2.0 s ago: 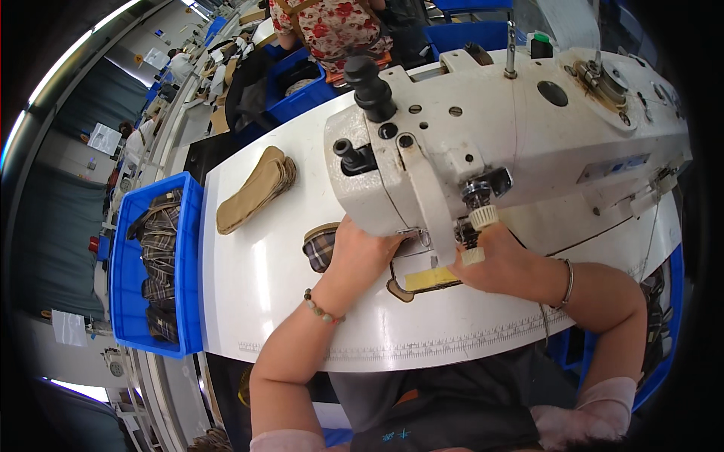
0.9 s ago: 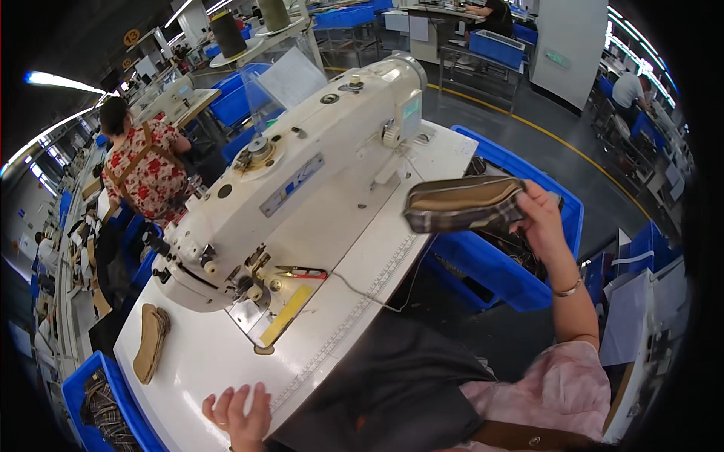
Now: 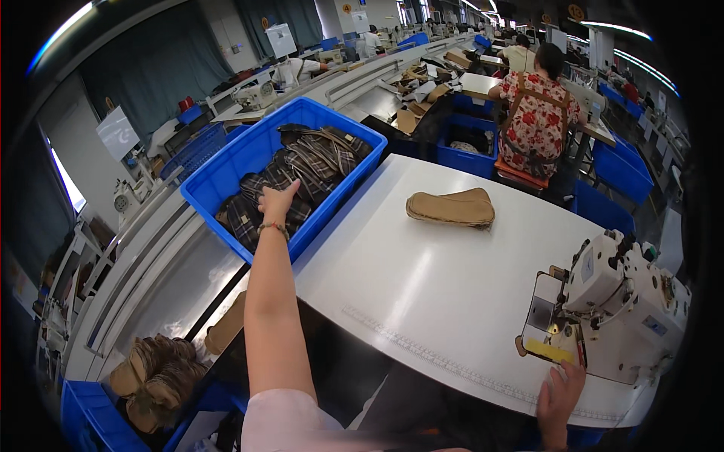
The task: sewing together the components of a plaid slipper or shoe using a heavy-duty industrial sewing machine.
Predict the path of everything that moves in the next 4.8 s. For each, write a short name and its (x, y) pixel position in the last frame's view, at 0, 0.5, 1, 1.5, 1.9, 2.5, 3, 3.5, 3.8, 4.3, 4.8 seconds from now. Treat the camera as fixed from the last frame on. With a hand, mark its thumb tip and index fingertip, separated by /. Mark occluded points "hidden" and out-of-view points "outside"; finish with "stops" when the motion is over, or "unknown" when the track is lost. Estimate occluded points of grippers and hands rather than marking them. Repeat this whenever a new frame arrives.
bunch of plaid slipper uppers: (301, 169) (305, 164) (306, 159) (348, 207) (362, 234) (371, 238) stops
bunch of plaid slipper uppers: (326, 150) (326, 150) (326, 150) (326, 150) (326, 150) (316, 146) (312, 144) (304, 155) (348, 185) (364, 203) (370, 208)
left hand: (302, 181)/(267, 189) (339, 146)/(293, 169) (318, 162)/(295, 170) (340, 208)/(346, 196) (369, 220)/(336, 191) (349, 139)/(316, 164) (337, 145)/(327, 153) (288, 145)/(292, 152) (329, 191)/(331, 191) (360, 210)/(357, 184) (354, 207)/(360, 184)

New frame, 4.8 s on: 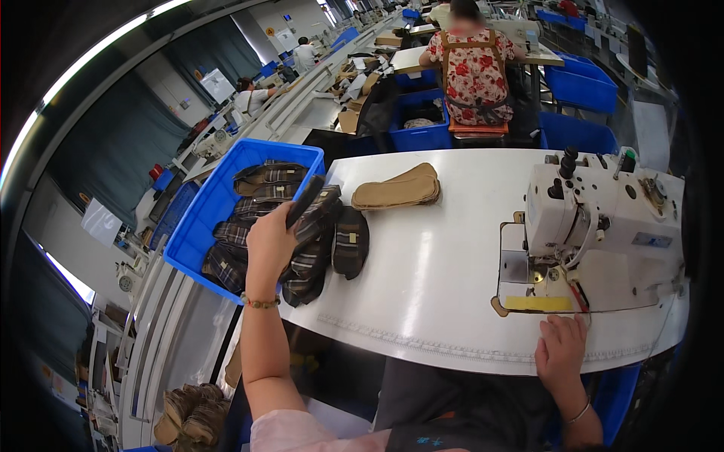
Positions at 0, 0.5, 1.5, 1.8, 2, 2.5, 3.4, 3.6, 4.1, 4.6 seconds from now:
plaid slipper upper: (303, 202) (475, 338) (464, 356) (463, 357) (461, 357) (478, 359) (472, 378) (477, 372) (475, 366) (482, 356)
stack of tan fabric soles: (397, 189) (397, 189) (417, 202) (420, 193) (418, 193) (427, 195) stops
tan fabric sole: hidden hidden hidden hidden hidden (472, 254) (471, 304) (471, 301) (475, 296) (475, 296)
tan fabric sole: hidden hidden hidden hidden hidden (471, 247) (467, 302) (466, 300) (416, 205) (415, 194)
left hand: (300, 226)/(299, 204) (473, 290)/(481, 272) (417, 213)/(420, 188) (429, 215)/(424, 180) (426, 201)/(418, 184) (473, 280)/(477, 273) (481, 287)/(476, 276) (481, 283)/(475, 278) (421, 181)/(417, 188) (503, 315)/(497, 331)
right hand: (545, 343)/(549, 323) (518, 332)/(514, 328) (508, 345)/(502, 341) (508, 347)/(501, 341) (508, 347)/(501, 340) (514, 349)/(512, 341) (505, 345)/(501, 330) (506, 338)/(502, 324) (508, 330)/(509, 321) (522, 341)/(519, 333)

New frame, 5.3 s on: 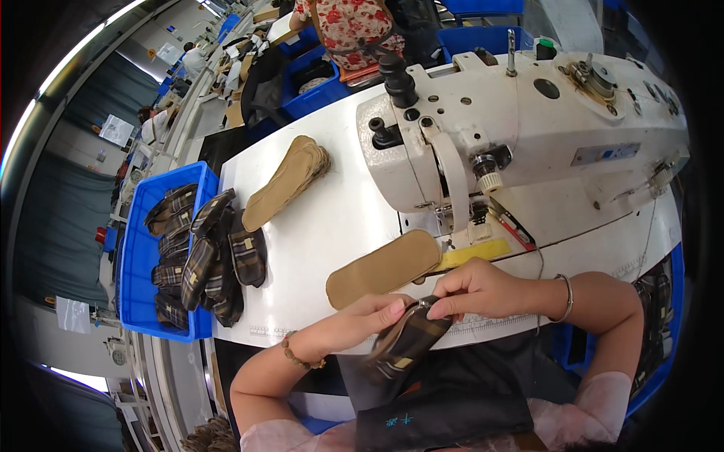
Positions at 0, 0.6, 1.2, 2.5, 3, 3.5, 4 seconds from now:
plaid slipper upper: (409, 337) (411, 353) (408, 339) (390, 267) (386, 265) (382, 264) (383, 271)
tan fabric sole: (382, 269) (382, 269) (382, 269) (350, 247) (348, 243) (349, 244) (345, 252)
left hand: (408, 306)/(410, 325) (423, 326)/(416, 339) (412, 302)/(415, 299) (430, 240)/(421, 231) stops
right hand: (430, 312)/(440, 319) (434, 359)/(446, 343) (427, 325)/(444, 315) (448, 279)/(447, 269) (447, 282)/(452, 278) (453, 277)/(451, 265) (454, 272)/(446, 261)

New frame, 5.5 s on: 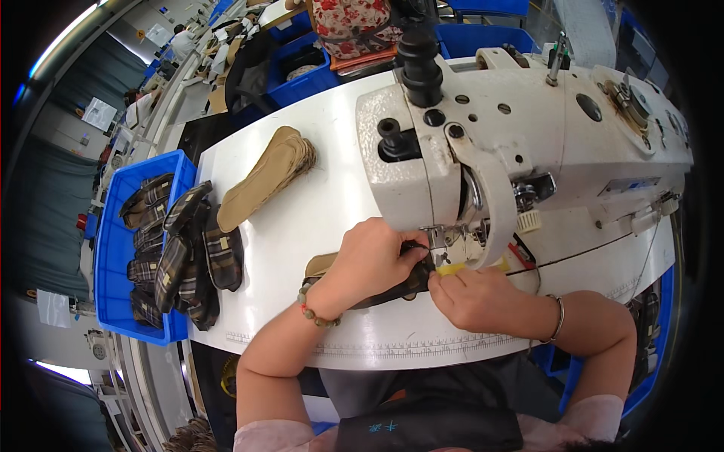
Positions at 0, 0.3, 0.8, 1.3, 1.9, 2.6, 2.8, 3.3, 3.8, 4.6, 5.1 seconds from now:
plaid slipper upper: (379, 289) (379, 289) (382, 284) (380, 287) (372, 267) (372, 256) (374, 255) (328, 259) (332, 262) (323, 258) (404, 252)
tan fabric sole: (324, 264) (322, 266) (325, 257) (324, 259) (328, 242) (327, 230) (328, 229) (331, 232) (332, 238) (329, 233) (326, 239)
left hand: (418, 251)/(421, 244) (418, 252)/(422, 242) (417, 246)/(416, 240) (413, 249)/(412, 237) (406, 218)/(408, 213) (415, 223)/(415, 191) (414, 220)/(415, 190) (416, 248)/(422, 237) (420, 235)/(425, 228) (418, 249)/(425, 223) (414, 244)/(422, 218)
right hand: (448, 293)/(437, 278) (448, 291)/(437, 276) (445, 294)/(440, 279) (449, 299)/(438, 279) (449, 275)/(450, 265) (445, 271)/(449, 269) (448, 270)/(451, 268) (440, 251)/(445, 249) (446, 244)/(438, 235) (446, 255)/(455, 256) (451, 265)/(455, 260)

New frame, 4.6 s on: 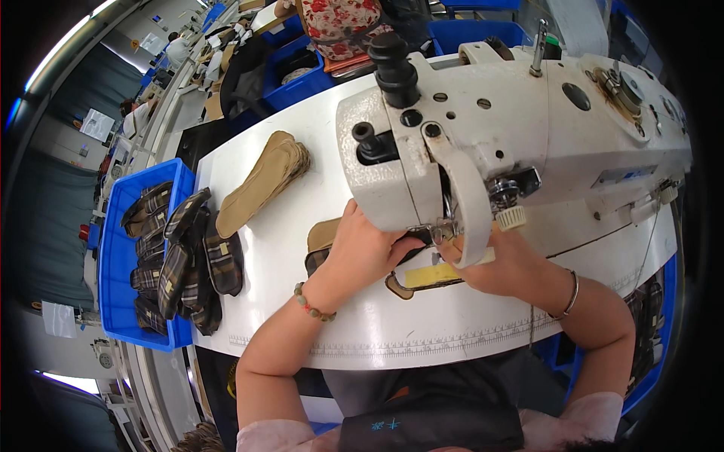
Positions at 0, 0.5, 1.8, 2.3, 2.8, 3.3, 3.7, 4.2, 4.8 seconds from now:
plaid slipper upper: (321, 260) (401, 251) (394, 294) (399, 297) (412, 299) (418, 296) (411, 289) (397, 290) (409, 294)
tan fabric sole: (326, 235) (323, 241) (362, 303) (368, 305) (378, 309) (386, 303) (383, 298) (377, 292) (421, 330)
left hand: (415, 248)/(420, 221) (411, 243)/(417, 216) (408, 234)/(398, 213) (417, 238)/(407, 214) (415, 234)/(411, 207) (411, 227)/(402, 210) (402, 231)/(389, 218) (401, 240)/(370, 261) (393, 296)/(425, 265)
right hand: (443, 253)/(452, 253) (449, 262)/(453, 257) (440, 297)/(424, 285) (424, 320)/(436, 291) (445, 278)/(430, 254) (444, 281)/(447, 274) (440, 286)/(451, 282) (421, 312)/(434, 301) (439, 322)/(445, 304)

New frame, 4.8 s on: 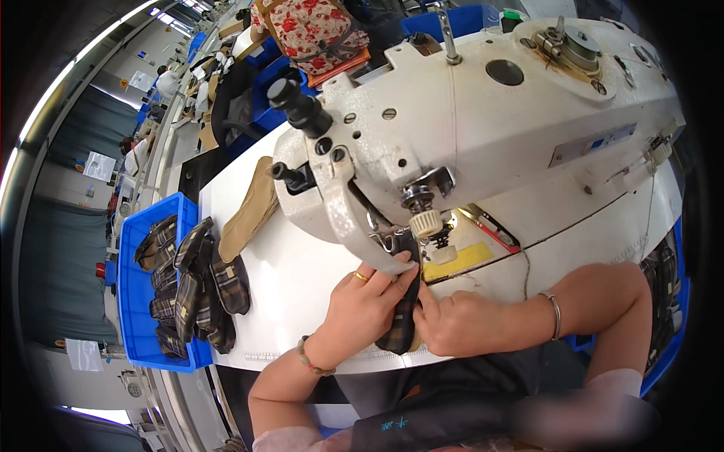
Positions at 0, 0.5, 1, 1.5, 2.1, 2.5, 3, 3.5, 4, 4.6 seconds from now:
plaid slipper upper: (402, 296) (404, 287) (403, 266) (402, 266) (409, 262) (408, 273) (399, 263) (408, 256) (400, 253) (382, 263)
tan fabric sole: (417, 330) (423, 282) (417, 307) (420, 273) hidden hidden hidden hidden hidden (400, 274)
left hand: (388, 299)/(413, 266) (392, 278)/(414, 249) (388, 324)/(411, 268) (390, 310)/(415, 278) (396, 306)/(421, 277) (394, 276)/(412, 247) (381, 264)/(390, 242) (382, 261)/(399, 243) (384, 253)/(391, 240) (401, 263)/(405, 245)
right hand: (435, 320)/(438, 302) (435, 309)/(431, 286) (435, 300)/(429, 278) (440, 322)/(443, 305) (442, 324)/(441, 306) (435, 294)/(439, 286) (431, 262)/(437, 258) (426, 255)/(414, 240) (437, 259)/(420, 243) (430, 258)/(429, 253)

